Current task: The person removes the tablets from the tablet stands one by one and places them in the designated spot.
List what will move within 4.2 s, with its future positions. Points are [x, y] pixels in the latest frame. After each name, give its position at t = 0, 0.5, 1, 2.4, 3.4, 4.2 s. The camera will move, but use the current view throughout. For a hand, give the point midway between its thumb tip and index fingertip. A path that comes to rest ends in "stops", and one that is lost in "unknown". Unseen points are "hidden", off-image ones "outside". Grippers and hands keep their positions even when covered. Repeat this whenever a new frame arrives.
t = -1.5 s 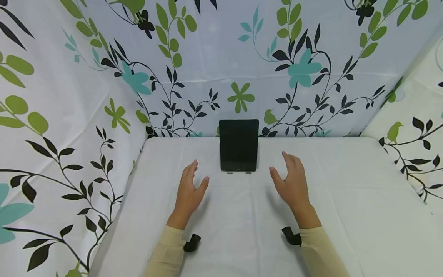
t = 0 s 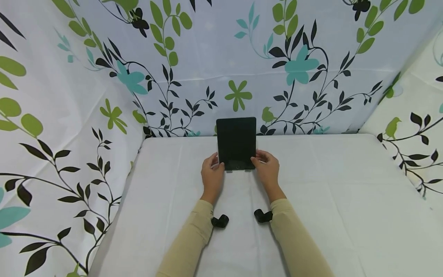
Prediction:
black tablet: [237, 144] [236, 144] [237, 144] [272, 128] [290, 153] [289, 157]
left hand: [216, 158] [218, 160] [220, 160] [249, 144] [273, 167] [273, 171]
right hand: [250, 154] [250, 159] [249, 160] [286, 145] [305, 163] [300, 172]

